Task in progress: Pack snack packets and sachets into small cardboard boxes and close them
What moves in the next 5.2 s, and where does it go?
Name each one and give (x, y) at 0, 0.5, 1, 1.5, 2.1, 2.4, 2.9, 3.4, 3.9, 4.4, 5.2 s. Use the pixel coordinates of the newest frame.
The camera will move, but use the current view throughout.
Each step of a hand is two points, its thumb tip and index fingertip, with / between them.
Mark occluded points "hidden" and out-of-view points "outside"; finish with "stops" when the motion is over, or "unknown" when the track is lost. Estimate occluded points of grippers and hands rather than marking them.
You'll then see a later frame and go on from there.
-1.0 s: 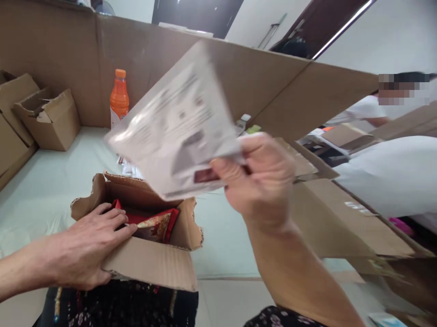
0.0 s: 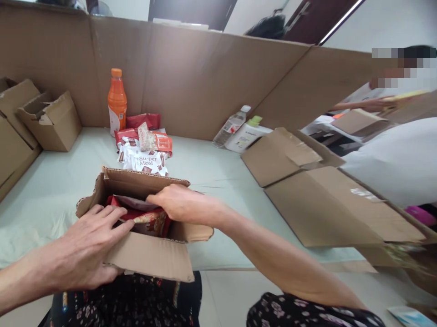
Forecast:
small cardboard box: (142, 225) (143, 227) (141, 223) (141, 225) (140, 224) (141, 224) (134, 222) (138, 223) (144, 210) (141, 210) (175, 204)
white Super Meal sachet: (149, 163) (149, 163) (152, 169) (192, 130) (136, 205) (134, 205) (142, 202) (142, 202) (142, 202) hidden hidden
left hand: (112, 261)/(137, 225) (124, 267)/(146, 224) (114, 265)/(143, 226) (127, 264)/(143, 224) (129, 265)/(144, 225) (129, 264)/(140, 226) (87, 233)/(96, 206) (102, 262)/(107, 208) (108, 212)/(105, 186) (108, 208)/(118, 197) (131, 207)/(139, 184)
right hand: (167, 204)/(158, 211) (180, 158)/(171, 161) (153, 169)/(150, 158) (185, 146)/(184, 151) (158, 208)/(148, 212) (141, 215)/(144, 215) (177, 189)/(165, 187) (185, 198)/(175, 196) (189, 191)/(180, 176) (172, 254)/(162, 211) (201, 235)/(191, 206)

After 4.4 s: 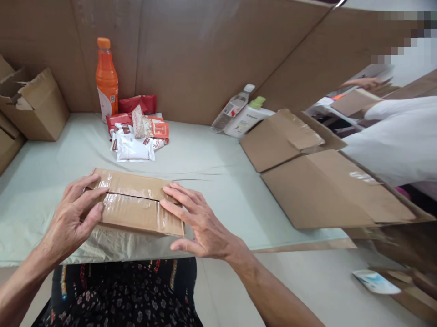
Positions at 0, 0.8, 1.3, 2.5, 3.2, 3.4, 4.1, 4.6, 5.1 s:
small cardboard box: (135, 203) (170, 195) (251, 140) stops
small cardboard box: (37, 106) (37, 106) (37, 106) (37, 106) (45, 115) (62, 144) (102, 188) (110, 191) (125, 189)
left hand: (99, 204)/(109, 190) (125, 201)/(132, 176) (143, 204)/(146, 191) (107, 192)/(105, 176) (35, 109)/(37, 110) (32, 155)/(35, 155) (51, 221)/(66, 221) (67, 217)/(87, 211) (70, 217)/(82, 207)
right hand: (168, 247)/(158, 203) (198, 226)/(188, 196) (260, 147)/(267, 135) (157, 177)/(155, 171) (157, 175)/(155, 168) (156, 175)/(154, 169) (145, 176)/(132, 176) (129, 195)/(132, 197) (163, 184)/(154, 179)

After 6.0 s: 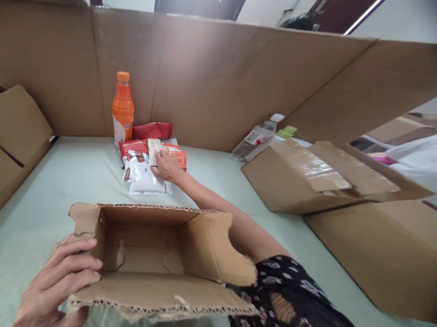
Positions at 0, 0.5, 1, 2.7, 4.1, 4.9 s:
small cardboard box: (154, 259) (151, 257) (159, 272) (159, 264) (156, 277) (165, 299)
orange and white nut packet: (167, 154) (186, 149) (359, 316) hidden (155, 286) (159, 287)
white Super Meal sachet: (147, 180) (147, 180) (147, 180) (147, 180) (147, 177) (205, 239)
left hand: (82, 283)/(99, 279) (83, 279)/(98, 278) outside (120, 274)/(129, 270) (97, 308)/(105, 322) (104, 301)/(110, 313)
right hand: (153, 167)/(155, 157) (198, 152)/(192, 150) (423, 306)/(393, 288) unknown

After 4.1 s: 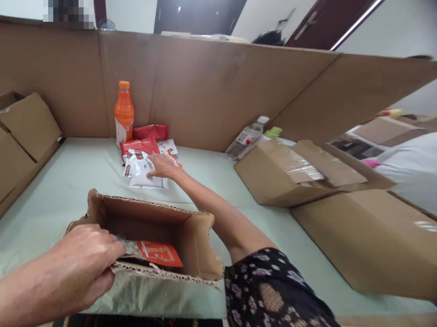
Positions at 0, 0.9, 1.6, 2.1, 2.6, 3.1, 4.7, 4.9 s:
small cardboard box: (150, 243) (157, 258) (151, 245) (155, 249) (151, 246) (149, 247) hidden (150, 248)
orange and white nut packet: (150, 253) (154, 254) (159, 255) stops
white Super Meal sachet: (146, 173) (176, 186) (152, 240) stops
white Super Meal sachet: hidden hidden (135, 173) (143, 168) (144, 173) (189, 149) (145, 227) (145, 227)
pink and red snack packet: (170, 165) (170, 165) (170, 165) (170, 165) (170, 165) hidden (175, 174) (182, 185)
left hand: (104, 263)/(111, 274) (109, 258)/(114, 268) (105, 268)/(121, 260) (101, 280)/(122, 265) (95, 272)/(115, 261) (96, 265)/(113, 262) unknown
right hand: (149, 174)/(146, 161) (217, 216)/(209, 219) (170, 154)/(160, 157) (146, 168)/(145, 154) (151, 165)/(150, 166) (216, 179)/(211, 190) (173, 174)/(170, 166) (184, 185)/(183, 182)

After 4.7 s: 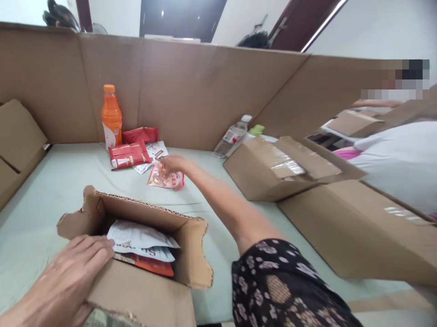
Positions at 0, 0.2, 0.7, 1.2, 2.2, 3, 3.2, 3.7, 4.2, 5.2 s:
small cardboard box: hidden (146, 248) (145, 234) (148, 227) (138, 222) (143, 221) (144, 227) (130, 224) (145, 222) (306, 222)
pink and red snack packet: (166, 177) (173, 188) (200, 198) (133, 227) (143, 222) (143, 222) (143, 222) hidden hidden hidden
right hand: (164, 177)/(161, 169) (175, 189)/(174, 186) (169, 233)/(172, 221) (148, 242)/(130, 234) (187, 233)/(175, 224) (182, 203)/(174, 202) (185, 220)/(169, 215) (170, 293)/(157, 239) (205, 278)/(194, 241) (260, 254)/(260, 236)

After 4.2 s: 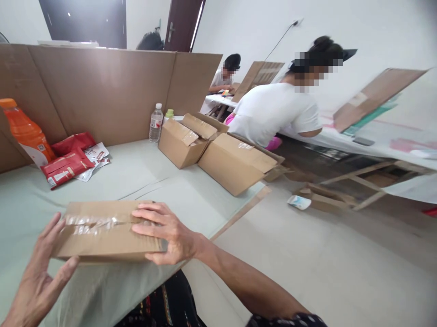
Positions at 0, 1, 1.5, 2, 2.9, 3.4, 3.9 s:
small cardboard box: (109, 232) (215, 174) stops
small cardboard box: outside outside outside outside (64, 244) (91, 247) (92, 240)
red packet with white print: (68, 167) (68, 167) (68, 167) (68, 167) (68, 167) (69, 176) (85, 191)
left hand: (80, 250)/(71, 217) (116, 308)/(125, 272) outside unknown
right hand: (147, 255)/(131, 230) (187, 214)/(185, 201) (121, 253)/(114, 245) (118, 249)/(112, 239) (115, 219)/(110, 215) (72, 174)/(71, 163) (84, 188)/(89, 183)

